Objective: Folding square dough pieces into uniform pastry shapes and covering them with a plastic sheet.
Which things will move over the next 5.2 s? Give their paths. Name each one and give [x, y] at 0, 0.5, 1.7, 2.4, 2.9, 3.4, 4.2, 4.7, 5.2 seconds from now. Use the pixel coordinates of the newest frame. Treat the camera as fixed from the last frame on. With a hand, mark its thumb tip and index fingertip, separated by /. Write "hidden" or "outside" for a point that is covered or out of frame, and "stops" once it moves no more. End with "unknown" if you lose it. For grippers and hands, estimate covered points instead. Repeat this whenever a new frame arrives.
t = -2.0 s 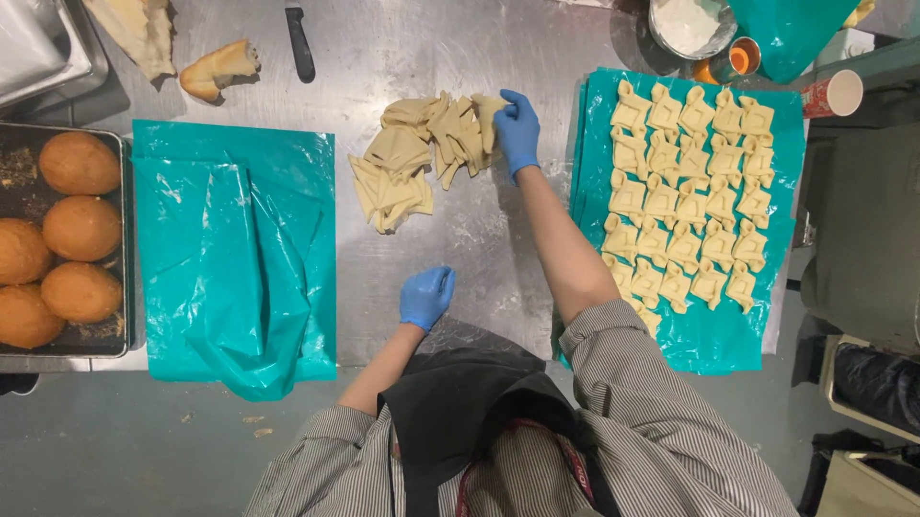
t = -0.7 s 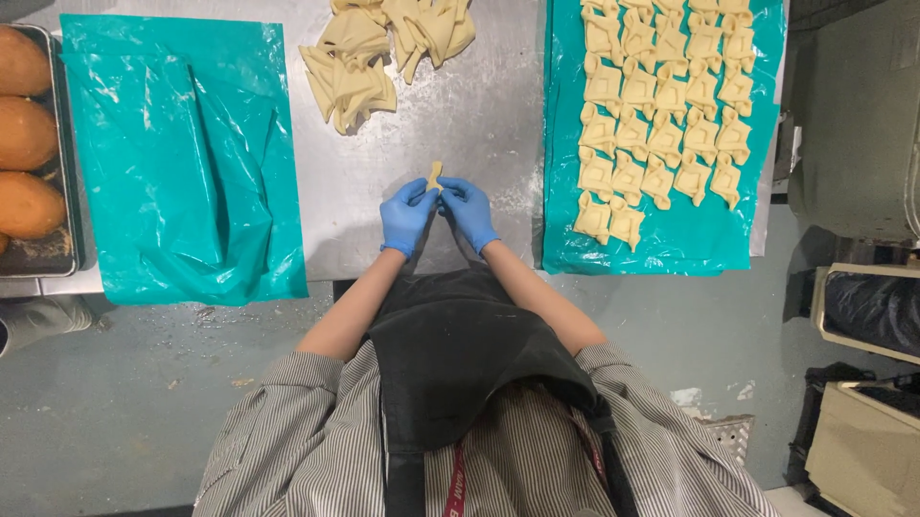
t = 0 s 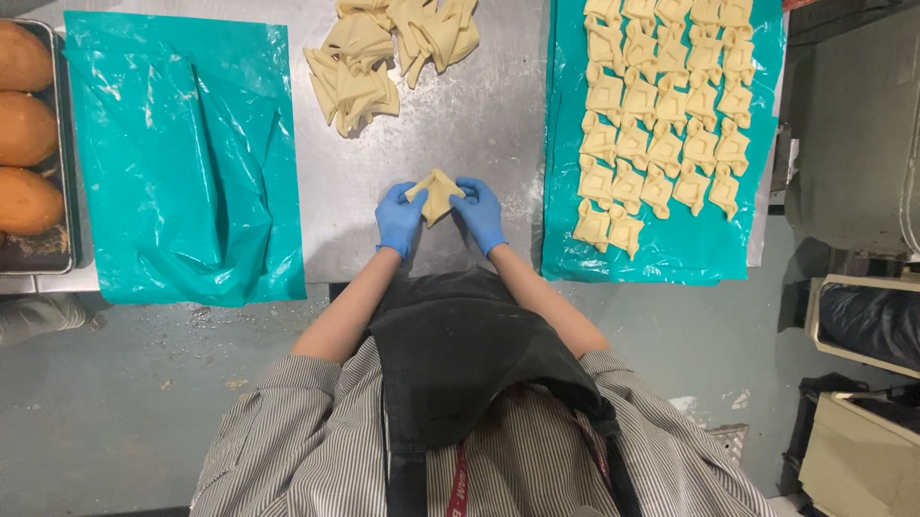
square pastry dough piece: [437, 195] [442, 193] [436, 190] [439, 191] [427, 193] [439, 197] [440, 196] [444, 191] [532, 198]
left hand: [419, 192]/[415, 186] [432, 185]/[425, 178] [425, 217]/[430, 206] [436, 224]/[433, 211] [438, 226]/[437, 212] [440, 221]/[438, 202] [434, 207]/[433, 174] [434, 179]/[436, 167] [522, 203]/[526, 191]
right hand: [452, 199]/[458, 181] [450, 189]/[456, 171] [447, 218]/[436, 204] [443, 219]/[444, 210] [439, 196]/[444, 190] [440, 189]/[443, 178] [438, 214]/[440, 175] [463, 213]/[485, 166] [529, 212]/[526, 191]

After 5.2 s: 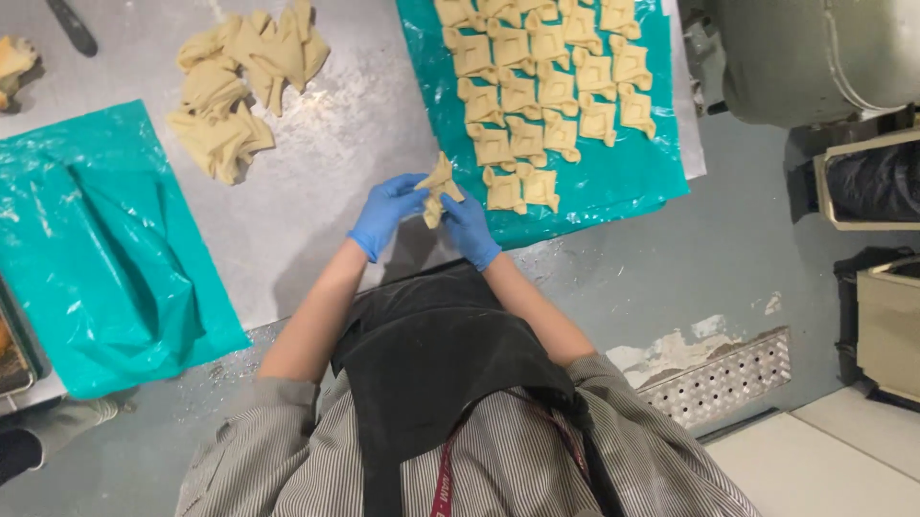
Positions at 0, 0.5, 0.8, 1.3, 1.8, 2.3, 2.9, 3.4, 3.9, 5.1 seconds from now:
square pastry dough piece: [438, 188] [591, 185] [584, 190] [582, 188] [582, 163] stops
square pastry dough piece: hidden hidden hidden hidden outside [300, 10] [354, 101] [374, 181] [373, 182] [367, 189]
left hand: [428, 197]/[433, 183] [464, 204]/[461, 192] [460, 210]/[457, 200] [394, 200]/[392, 193] [312, 219]/[305, 223] [314, 221]/[307, 220] [298, 215]/[296, 221] [371, 184]/[371, 177] [374, 181]/[369, 177] [352, 191]/[344, 187]
right hand: [445, 202]/[437, 182] [587, 181]/[585, 171] [578, 185]/[579, 176] [581, 181]/[606, 166] [385, 93]/[391, 81] [289, 56]/[291, 28] [365, 95]/[367, 88] [378, 181]/[376, 170] [381, 177]/[381, 180] [375, 177]/[377, 159]

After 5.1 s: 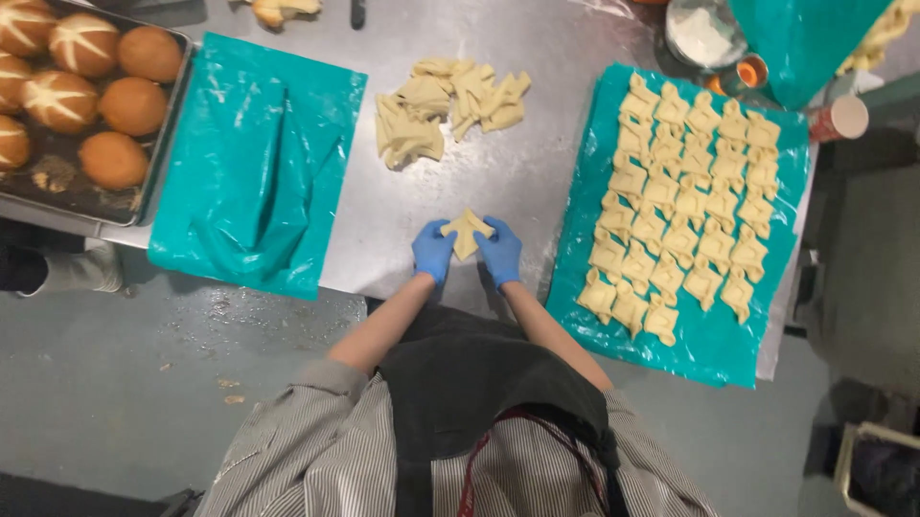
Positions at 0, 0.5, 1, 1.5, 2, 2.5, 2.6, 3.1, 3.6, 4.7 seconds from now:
left hand: [452, 226]/[446, 219] [463, 218]/[460, 211] [454, 244]/[461, 237] [459, 251]/[462, 241] [460, 261]/[460, 249] [464, 261]/[458, 256] [466, 260]/[462, 252] [470, 229]/[467, 220] [469, 226]/[467, 223] [468, 237]/[469, 224]
right hand: [480, 227]/[488, 215] [476, 220]/[480, 213] [478, 247]/[471, 236] [468, 256]/[464, 242] [470, 260]/[469, 242] [469, 261]/[469, 249] [470, 261]/[469, 249] [475, 231]/[479, 225] [474, 233]/[477, 226] [469, 258]/[490, 218]

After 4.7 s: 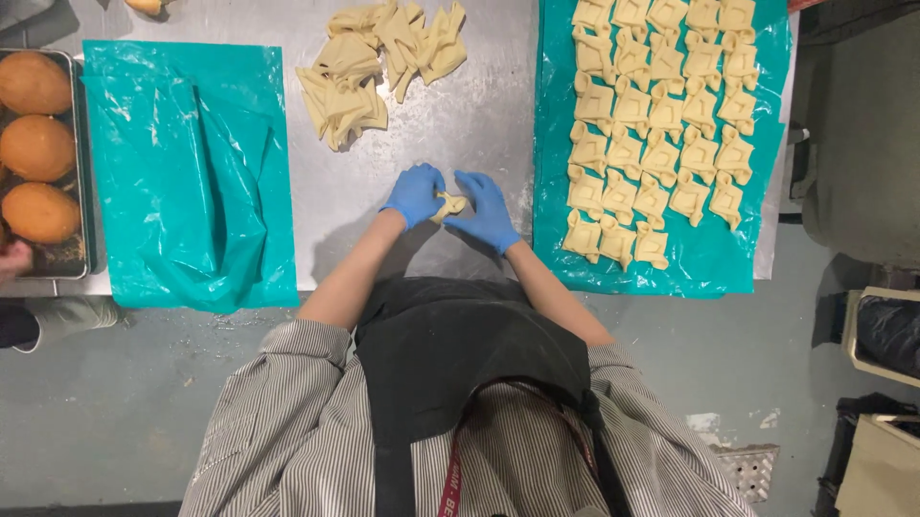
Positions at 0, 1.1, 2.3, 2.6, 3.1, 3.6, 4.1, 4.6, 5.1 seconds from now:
square pastry dough piece: [450, 207] [714, 249] [688, 245] stops
square pastry dough piece: [348, 56] [348, 56] [348, 56] [348, 56] [348, 56] [348, 56] [360, 61] stops
left hand: [440, 199]/[439, 185] [437, 204]/[439, 190] [438, 185]/[440, 177] [346, 116]/[326, 106] [357, 63]/[336, 37] [345, 84]/[330, 64] [359, 71]/[347, 66] [371, 80]/[361, 70] [366, 56]/[357, 54]
right hand: [446, 223]/[457, 174] [713, 246]/[717, 234] [702, 216]/[716, 211] [522, 209]/[518, 202] [484, 211]/[478, 204] [493, 202]/[488, 194] stops

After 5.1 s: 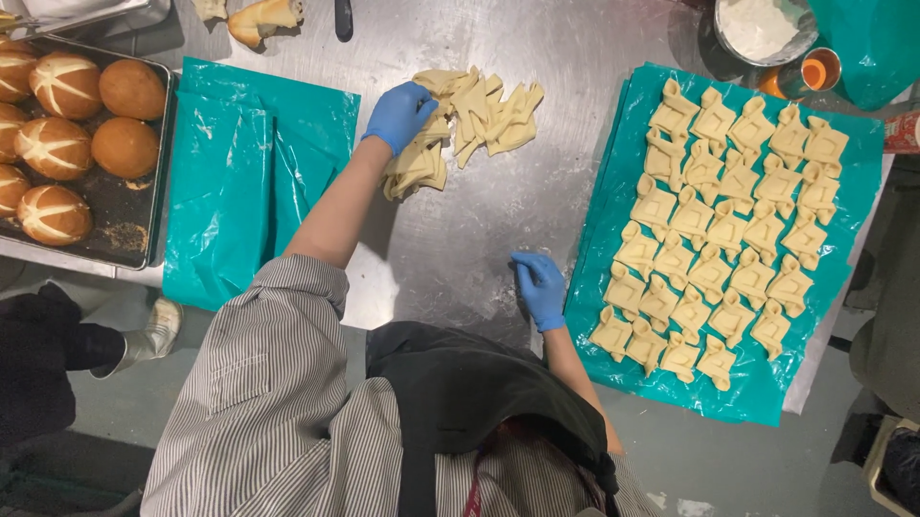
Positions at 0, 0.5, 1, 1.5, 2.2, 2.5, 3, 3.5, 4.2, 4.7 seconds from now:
square pastry dough piece: [433, 112] [426, 114] [405, 112] [481, 234] stops
left hand: [436, 109]/[428, 105] [429, 105]/[417, 96] [385, 102]/[396, 98] [471, 245]/[472, 231] [467, 220]/[466, 216] [458, 212]/[460, 207] [475, 225]/[470, 219] [471, 225]/[475, 220] [460, 260]/[467, 251] [460, 266]/[465, 256]
right hand: [520, 263]/[515, 255] [525, 261]/[520, 253] [517, 253]/[513, 245] [503, 234]/[490, 231] [487, 226]/[492, 219] [498, 226]/[500, 219] [490, 235]/[499, 226] [487, 229]/[492, 222] [477, 267]/[474, 256] [476, 268]/[473, 254]

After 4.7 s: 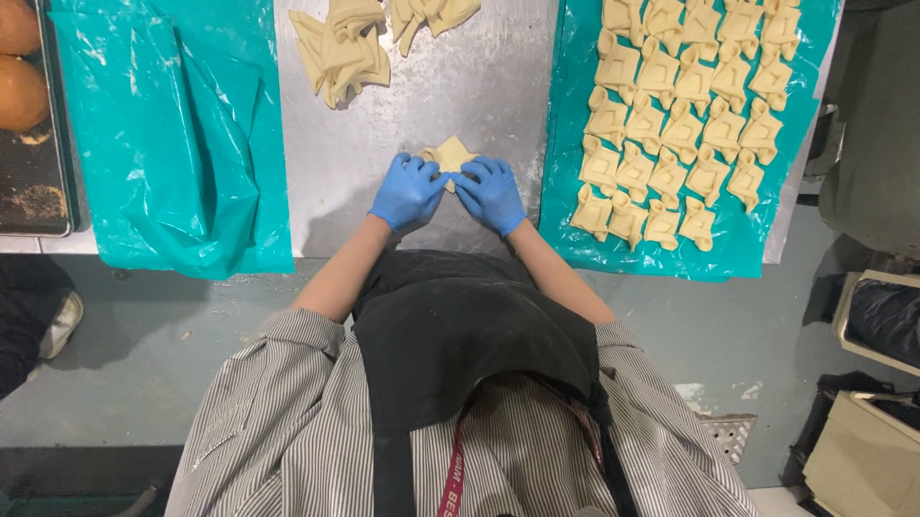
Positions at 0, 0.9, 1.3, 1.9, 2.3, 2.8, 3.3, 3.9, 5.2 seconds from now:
square pastry dough piece: [450, 158] [448, 162] [451, 161] [453, 162] [464, 166] [460, 170] [458, 177] [448, 167] [714, 235]
left hand: [441, 190]/[444, 179] [446, 202]/[442, 187] [446, 163]/[443, 149] [449, 153]/[447, 144] [460, 186]/[456, 143] [459, 191]/[455, 145] [451, 162]/[454, 148] [439, 163]/[444, 153] [440, 202]/[448, 198]
right hand: [458, 190]/[452, 176] [451, 200]/[451, 190] [454, 162]/[457, 153] [458, 149]/[461, 142] [463, 174]/[465, 148] [463, 186]/[466, 170] [464, 208]/[464, 187] [483, 198]/[500, 169] [725, 233]/[723, 229]

